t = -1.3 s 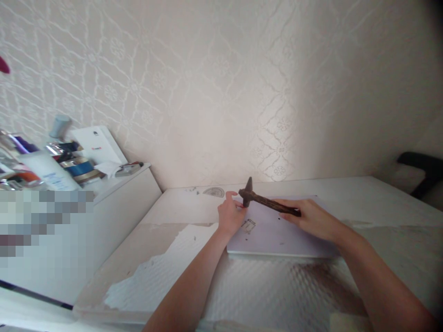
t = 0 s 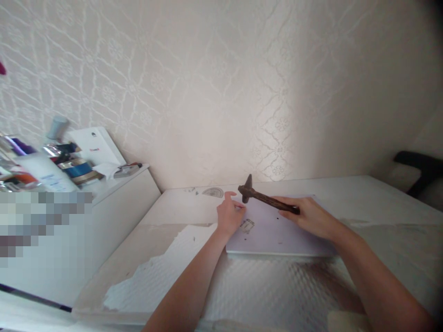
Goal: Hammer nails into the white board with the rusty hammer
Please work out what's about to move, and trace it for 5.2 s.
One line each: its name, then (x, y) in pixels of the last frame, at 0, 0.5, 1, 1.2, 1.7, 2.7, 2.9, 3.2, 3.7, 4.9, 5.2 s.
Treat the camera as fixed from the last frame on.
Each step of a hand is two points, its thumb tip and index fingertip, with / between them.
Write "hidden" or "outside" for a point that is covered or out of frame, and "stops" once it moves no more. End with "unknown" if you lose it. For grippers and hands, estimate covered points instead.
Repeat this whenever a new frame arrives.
rusty hammer: (267, 200) (271, 195) (272, 193) (273, 191) (281, 192) (296, 194) (296, 196) stops
left hand: (243, 209)/(237, 195) (243, 210)/(237, 196) (244, 211)/(237, 196) (238, 209)/(234, 196) (232, 204)/(232, 198) (230, 204)/(232, 202) (230, 204)/(233, 202) (230, 204)/(232, 202) (221, 194)/(224, 187) (210, 192)/(209, 192) (213, 194)/(209, 190)
right hand: (283, 212)/(268, 196) (283, 208)/(270, 192) (285, 206)/(273, 191) (286, 204)/(276, 189) unknown

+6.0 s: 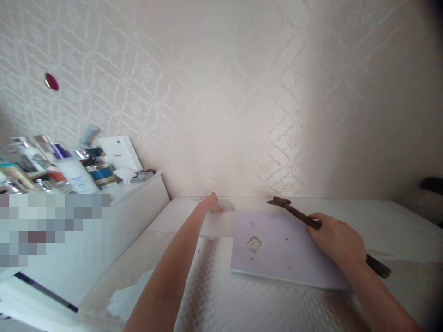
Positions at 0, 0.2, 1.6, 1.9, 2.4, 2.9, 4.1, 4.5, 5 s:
rusty hammer: (303, 218) (302, 217) (303, 214) (305, 216) (305, 216) (301, 212) (301, 209) (300, 209) (296, 206)
clear plastic container: (225, 205) (219, 199) (122, 189) stops
small metal nail: hidden hidden hidden hidden (194, 199) (220, 194) (257, 220) stops
left hand: (222, 213)/(216, 200) (217, 204)/(215, 197) unknown
right hand: (310, 225)/(309, 220) (310, 224)/(308, 218) (309, 222)/(308, 217) (310, 223)/(309, 217) (309, 223)/(309, 218) (306, 220)/(306, 215) stops

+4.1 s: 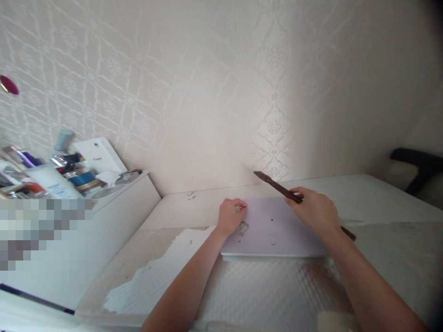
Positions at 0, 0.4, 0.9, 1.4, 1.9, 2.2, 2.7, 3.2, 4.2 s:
rusty hammer: (284, 191) (284, 191) (280, 190) (276, 194) (268, 201) stops
left hand: (243, 209)/(247, 207) (244, 209)/(249, 207) (244, 210)/(248, 208) (243, 211)/(245, 203) (244, 212)/(242, 199) (245, 211)/(242, 198) (244, 211)/(241, 196) stops
right hand: (288, 198)/(289, 193) (288, 199)/(289, 193) (288, 199)/(287, 194) (290, 204)/(285, 203) (282, 210)/(275, 210) (281, 211)/(274, 213) (280, 209)/(272, 210) stops

